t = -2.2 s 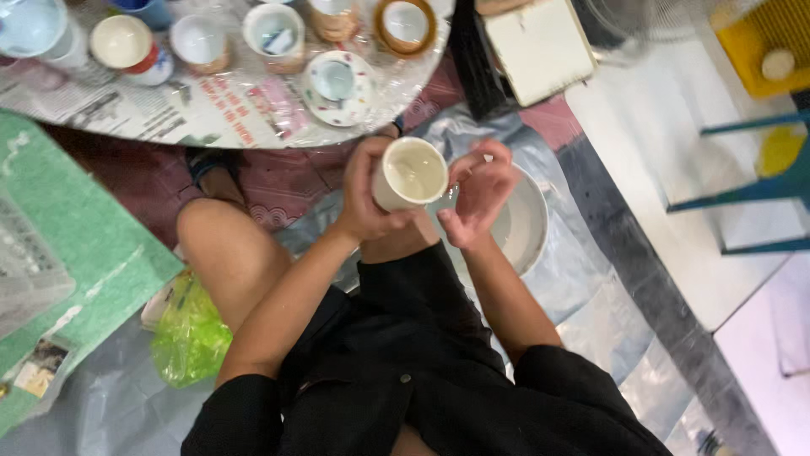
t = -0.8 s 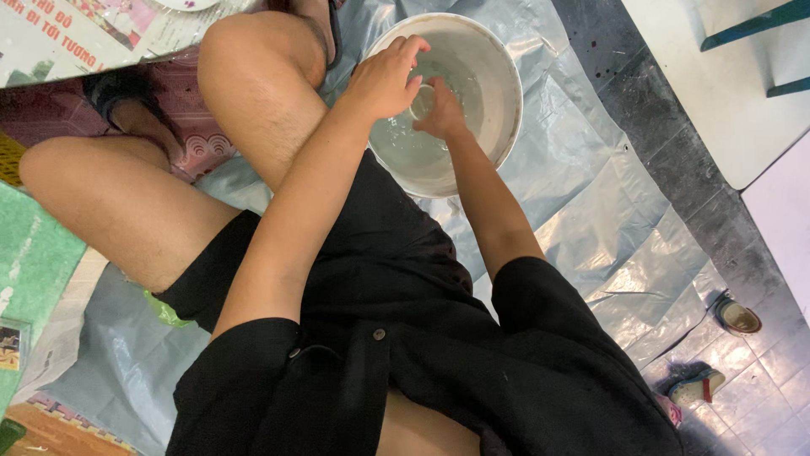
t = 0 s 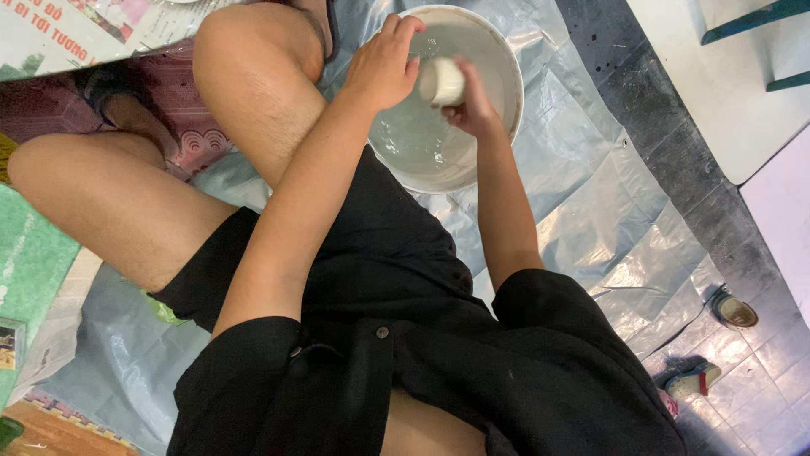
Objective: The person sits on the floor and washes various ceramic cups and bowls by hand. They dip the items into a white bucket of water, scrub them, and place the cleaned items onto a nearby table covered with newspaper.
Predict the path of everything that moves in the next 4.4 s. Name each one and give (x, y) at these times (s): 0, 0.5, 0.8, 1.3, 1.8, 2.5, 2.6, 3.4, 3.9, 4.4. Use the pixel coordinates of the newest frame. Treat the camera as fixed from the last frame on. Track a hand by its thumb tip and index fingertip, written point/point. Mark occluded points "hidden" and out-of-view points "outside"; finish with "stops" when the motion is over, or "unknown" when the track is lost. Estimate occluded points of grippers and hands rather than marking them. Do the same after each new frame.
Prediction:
cream ceramic cup: (442, 82) (421, 105) (429, 90) (446, 87) (446, 81) (454, 91) (453, 93) (440, 93) (404, 119) (392, 125)
left hand: (414, 61)/(418, 28) (416, 64)/(419, 29) (403, 78)/(419, 40) (439, 122)/(450, 51) (438, 116)/(440, 57) (458, 133)/(458, 75) (462, 129)/(464, 75) (447, 129)/(445, 73) (402, 145)/(388, 102) (391, 149)/(383, 102)
right hand: (461, 58)/(437, 83) (400, 128)/(426, 96) (415, 118)/(424, 67) (427, 114)/(454, 39) (438, 97)/(432, 82) (439, 126)/(450, 111) (439, 126)/(449, 88) (430, 126)/(434, 102) (450, 148)/(446, 132) (442, 156)/(446, 139)

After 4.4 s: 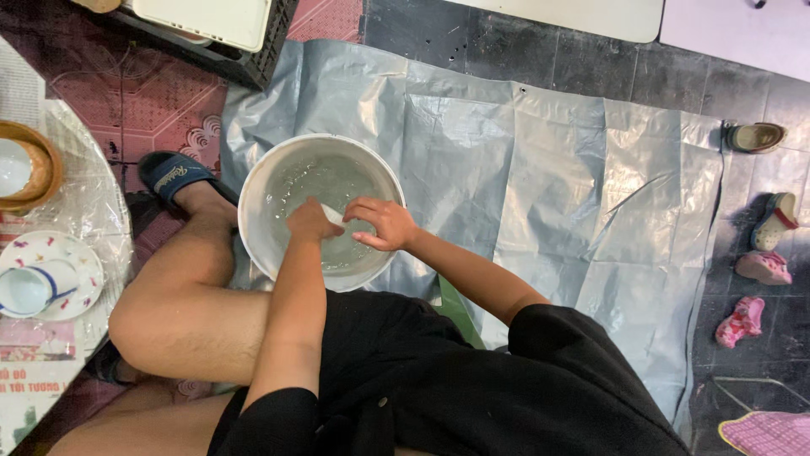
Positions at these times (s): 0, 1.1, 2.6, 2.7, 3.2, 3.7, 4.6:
cream ceramic cup: (329, 217) (338, 201) (322, 181) (319, 180) (329, 198) (329, 186) (342, 178)
left hand: (342, 235)/(311, 206) (343, 224)/(327, 185) (341, 207)/(307, 169) (338, 203)/(305, 164) (342, 211)/(320, 205) (338, 203)/(305, 168) (350, 201)/(328, 162)
right hand: (355, 236)/(349, 220) (342, 236)/(344, 216) (322, 213)/(319, 198) (338, 197)/(330, 186) (350, 187)/(344, 172) (340, 190)/(339, 171) (347, 212)/(345, 194)

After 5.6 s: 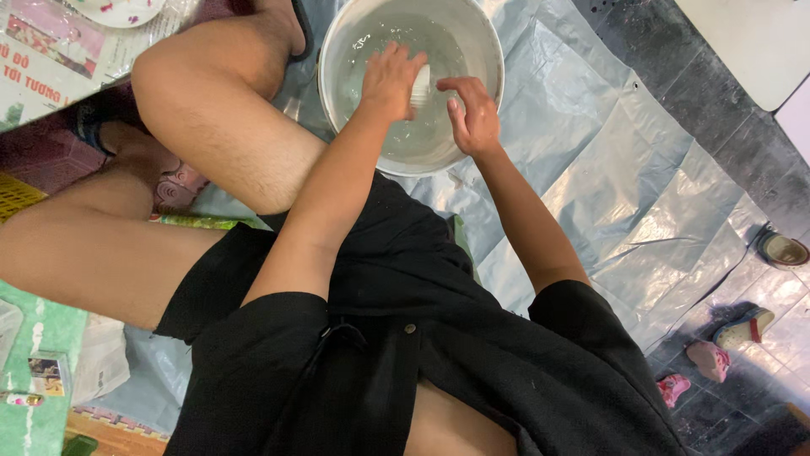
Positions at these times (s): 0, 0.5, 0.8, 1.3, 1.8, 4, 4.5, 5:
cream ceramic cup: (419, 86) (395, 88) (429, 74) (440, 77) (428, 77) hidden hidden hidden
left hand: (408, 116)/(422, 59) (419, 77)/(417, 63) (425, 72)/(428, 70) (426, 96)/(435, 51) (415, 117)/(417, 40) (24, 62)/outside (20, 56)/outside (41, 52)/outside
right hand: (450, 98)/(442, 85) (447, 93)/(437, 83) (446, 92)/(438, 82) (433, 98)/(445, 61) (443, 75)/(448, 33) unknown

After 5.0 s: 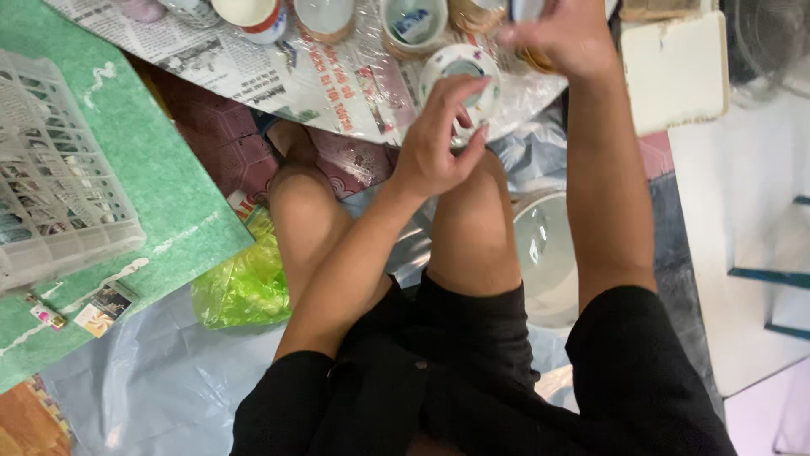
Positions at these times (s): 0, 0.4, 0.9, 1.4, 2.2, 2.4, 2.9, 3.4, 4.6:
small white dish with blue rim: (526, 10) (567, 208) (514, 239) (532, 230) (570, 249) (559, 249) (548, 233) (528, 237) (559, 258)
left hand: (482, 130)/(481, 80) (521, 174)/(542, 146) (618, 253)/(611, 237) (528, 226)/(533, 211) (565, 244)/(560, 229) (555, 236)/(557, 219) (538, 241)/(547, 224) (534, 231)/(541, 221) (555, 259)/(568, 232)
right hand: (517, 27)/(539, 5) (579, 201)/(574, 186) (526, 231)/(528, 223) (544, 230)/(541, 223) (585, 249)/(577, 240) (579, 250)/(575, 240) (543, 235)/(546, 225) (531, 230)/(527, 223) (572, 257)/(571, 247)

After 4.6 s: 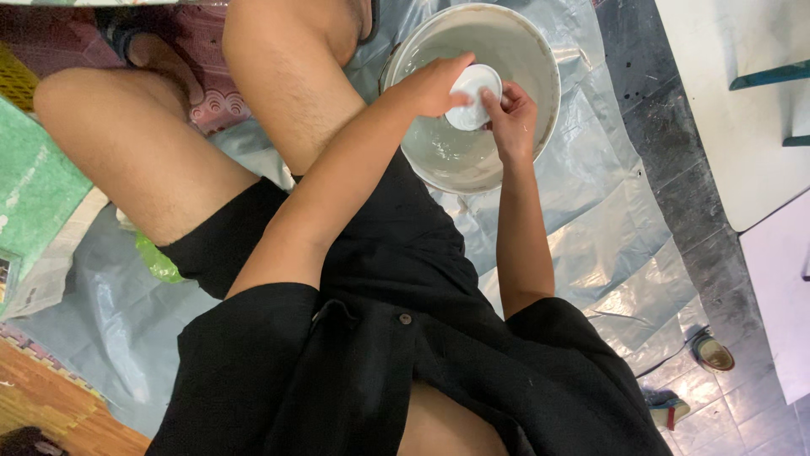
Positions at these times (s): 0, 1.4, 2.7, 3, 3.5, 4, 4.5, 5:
small white dish with blue rim: (473, 98) (473, 84) (460, 88) (449, 104) (470, 92) (480, 91) (474, 92) (480, 89)
left hand: (466, 99)/(471, 59) (468, 78)/(456, 52) (448, 93)/(451, 69) (437, 77)/(443, 55) (467, 89)/(454, 73) (471, 90)/(471, 58) (464, 94)/(467, 51) (452, 103)/(468, 57)
right hand: (487, 91)/(487, 80) (484, 78)/(483, 67) (454, 91)/(453, 75) (456, 97)/(451, 88) (481, 86)/(477, 76) (495, 82)/(485, 71) (485, 87)/(481, 75) (489, 86)/(487, 72)

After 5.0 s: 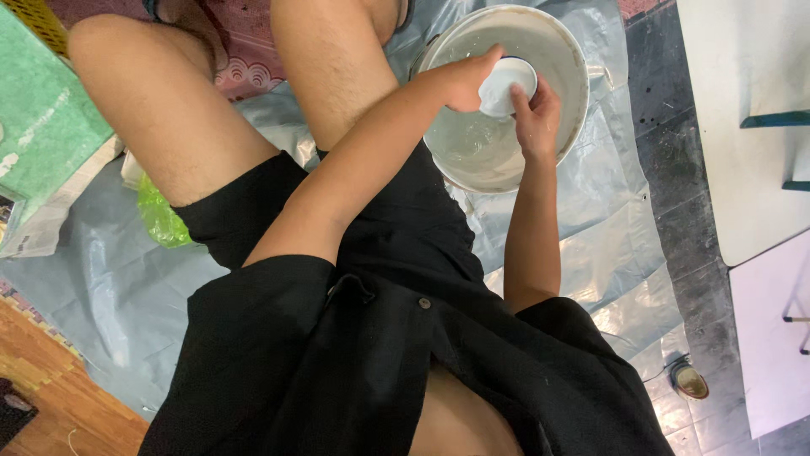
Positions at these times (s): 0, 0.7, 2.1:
small white dish with blue rim: (506, 86) (473, 94) (511, 101)
left hand: (477, 96)/(499, 54) (459, 81)/(470, 64) (466, 93)/(488, 52)
right hand: (516, 84)/(516, 71) (480, 88)/(478, 83) (530, 92)/(533, 76)

